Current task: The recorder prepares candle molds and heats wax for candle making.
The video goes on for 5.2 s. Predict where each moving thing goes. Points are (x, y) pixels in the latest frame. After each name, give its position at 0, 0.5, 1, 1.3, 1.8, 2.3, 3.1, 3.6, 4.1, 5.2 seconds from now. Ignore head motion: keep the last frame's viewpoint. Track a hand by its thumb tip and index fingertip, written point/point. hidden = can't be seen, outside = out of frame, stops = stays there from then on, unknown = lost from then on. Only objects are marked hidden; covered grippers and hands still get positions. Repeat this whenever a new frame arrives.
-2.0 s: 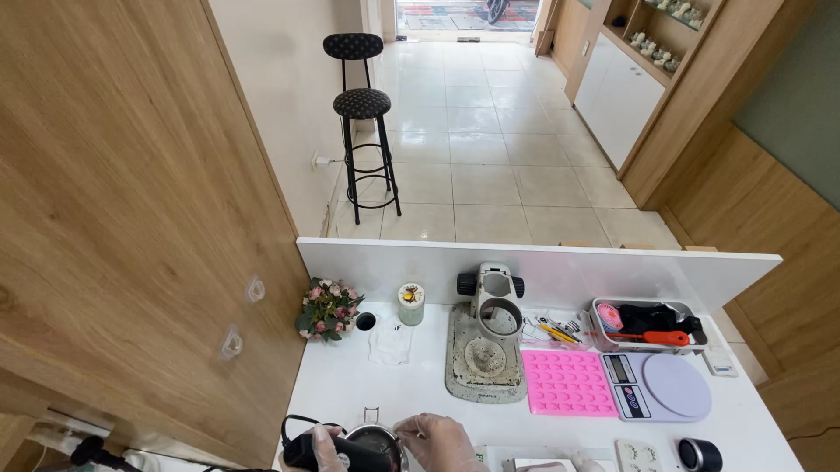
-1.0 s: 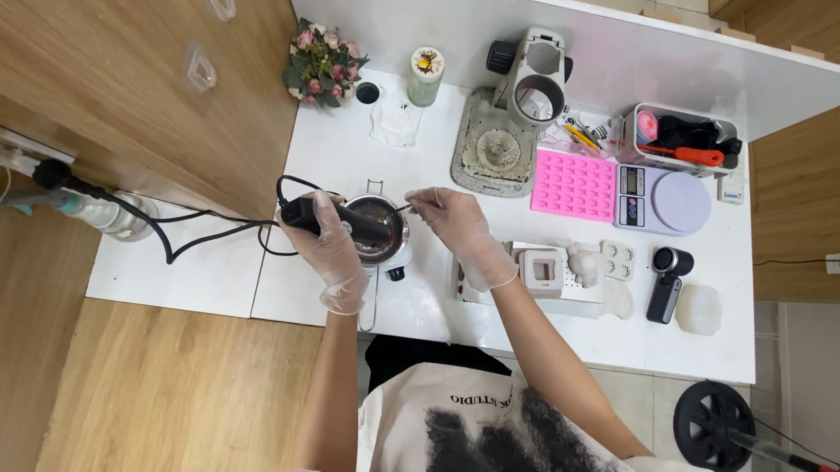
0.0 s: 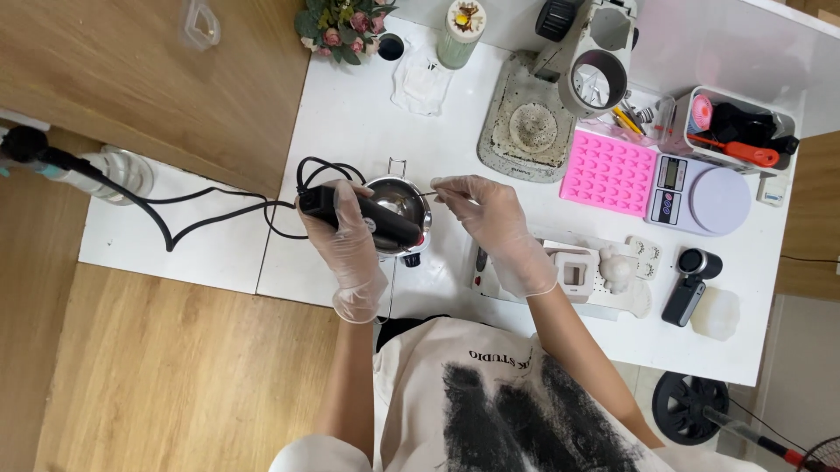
black heat gun with red nozzle: (362, 216) (342, 206) (343, 197) (345, 201) (352, 197) (352, 198) stops
gold stirring spoon: (427, 194) (427, 194) (433, 230) stops
left hand: (346, 185)/(338, 190) (328, 183)/(329, 188) (332, 195)/(320, 187) (338, 202)/(318, 195) (338, 196)/(322, 195) (336, 197)/(323, 196) (337, 191)/(324, 190) (336, 192)/(323, 191) (332, 190)/(321, 187) (336, 185)/(326, 185)
right hand: (445, 197)/(439, 185) (443, 202)/(435, 186) (450, 240)/(445, 224) stops

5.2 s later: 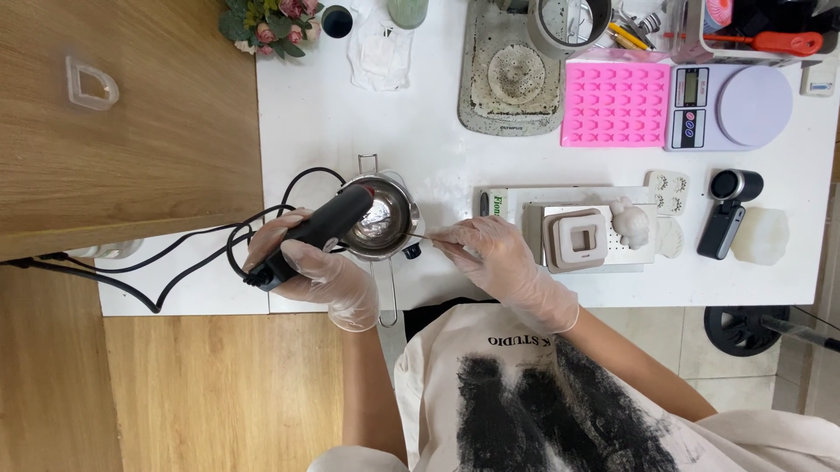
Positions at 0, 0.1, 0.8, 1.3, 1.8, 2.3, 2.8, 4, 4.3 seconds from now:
black heat gun with red nozzle: (315, 235) (318, 233) (321, 234) (322, 249) (317, 257) (268, 295) (289, 357) (298, 254) (298, 250)
gold stirring spoon: (423, 236) (422, 237) (421, 241) (423, 242) (422, 248) (407, 204) (403, 191) (417, 214) (414, 212)
left hand: (287, 239)/(282, 232) (288, 230)/(285, 226) (301, 224)/(286, 224) (305, 227)/(288, 231) (299, 239)/(287, 244) (299, 272)/(269, 278) (327, 300)/(299, 306) (275, 232)/(253, 248) (279, 224)/(258, 242)
right hand: (440, 245)/(435, 232) (441, 246)/(434, 233) (441, 250)/(432, 236) (444, 251)/(438, 240) (442, 255)/(439, 244) (438, 197)/(433, 187) (428, 171)/(427, 172) (444, 198)/(446, 206) (440, 198)/(442, 207)

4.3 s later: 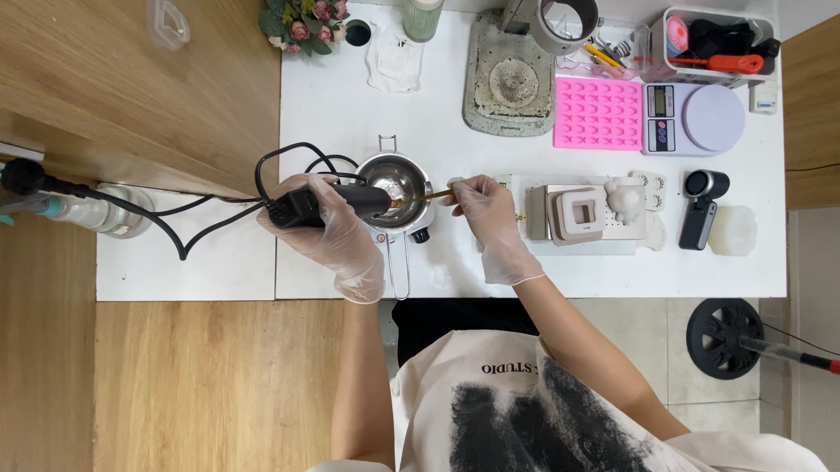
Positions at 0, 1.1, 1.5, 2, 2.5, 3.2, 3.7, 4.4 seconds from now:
black heat gun with red nozzle: (331, 205) (334, 203) (330, 201) (331, 198) (334, 198) (298, 222) (282, 355) (299, 320)
gold stirring spoon: (428, 195) (425, 197) (421, 206) (422, 209) (424, 206) (431, 190) (429, 191) (436, 213)
left hand: (316, 178)/(295, 193) (324, 174)/(307, 188) (319, 172)/(298, 187) (319, 170)/(295, 182) (324, 171)/(303, 185) (320, 194)/(294, 198) (328, 309)/(301, 307) (318, 319)/(286, 304)
right hand: (453, 182)/(454, 191) (451, 183)/(452, 193) (451, 216)/(445, 209) (450, 224)/(443, 214) (455, 198)/(453, 201) (462, 188)/(461, 192) (454, 181)/(451, 185) (515, 222)/(513, 187)

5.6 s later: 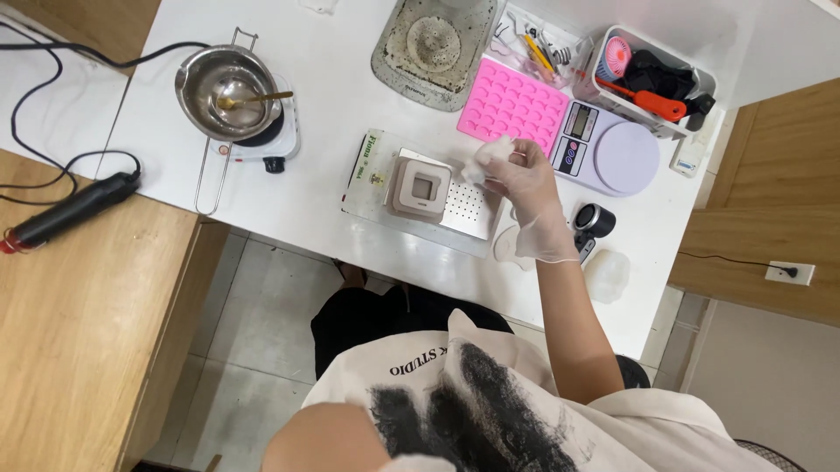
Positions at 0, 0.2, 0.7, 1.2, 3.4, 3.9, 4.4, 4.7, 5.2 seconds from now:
translucent bear-shaped mold: (490, 159) (487, 172) (480, 174) (474, 162) (485, 180) stops
white square frame mold: (423, 186) (423, 186) (426, 190) (425, 185) (473, 167) (433, 176) (357, 206) (344, 202) (304, 186)
yellow tool with white tips: (538, 54) (538, 54) (538, 54) (538, 54) (538, 54) (538, 54) (522, 65) (520, 67) outside
right hand: (485, 155)/(502, 141) (484, 155)/(496, 150) (483, 157)/(492, 158) (466, 153)/(482, 145) unknown

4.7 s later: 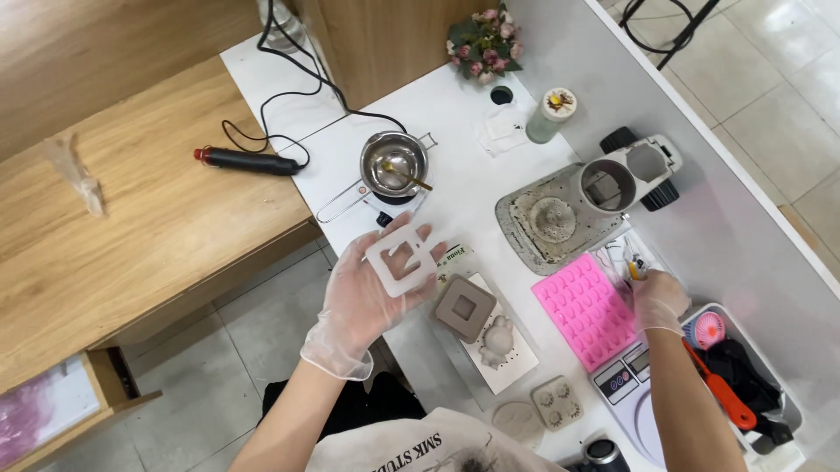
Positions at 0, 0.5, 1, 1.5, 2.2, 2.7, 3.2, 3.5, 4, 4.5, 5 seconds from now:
white square frame mold: (402, 261) (387, 233) (389, 158) (408, 165) (412, 147) (409, 148) (414, 153) (414, 157) (412, 144) (417, 148) (417, 152)
yellow tool with white tips: (635, 270) (730, 246) (506, 205) (475, 186) (470, 167) (452, 159) (449, 148) (442, 148) (437, 150) (442, 152) (442, 168)
left hand: (371, 237)/(408, 216) (356, 202)/(406, 195) (370, 124)/(409, 128) (399, 128)/(434, 141) (399, 115)/(434, 124) (403, 114)/(433, 128) (414, 126)/(436, 136) (419, 129)/(440, 140) (410, 114)/(437, 135) (418, 121)/(443, 138) (418, 122)/(443, 134)
right hand: (633, 279)/(640, 279) (713, 260)/(730, 261) (496, 206)/(483, 185) (489, 167)/(470, 151) (457, 146)/(449, 158) (432, 137)/(433, 148) (428, 126)/(426, 139) (422, 126)/(422, 138) (417, 127)/(420, 137) (423, 127)/(423, 143) (424, 139)/(425, 154)

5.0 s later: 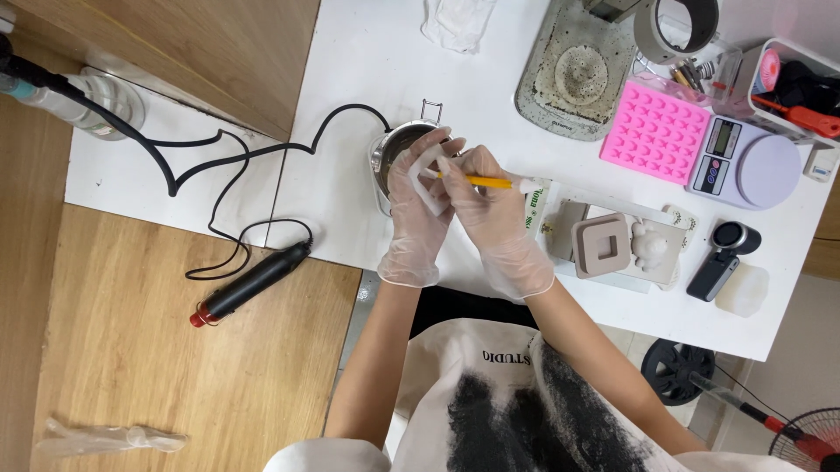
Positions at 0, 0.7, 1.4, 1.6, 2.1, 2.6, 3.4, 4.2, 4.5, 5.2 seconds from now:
right hand: (443, 168)/(452, 181) (444, 172)/(447, 179) (444, 172)/(449, 183) (441, 171)/(449, 183) (443, 177)/(446, 180) (440, 179)/(451, 187) (450, 170)/(458, 181) (439, 177)/(443, 178) (439, 180)/(443, 181) (440, 186)/(445, 185)

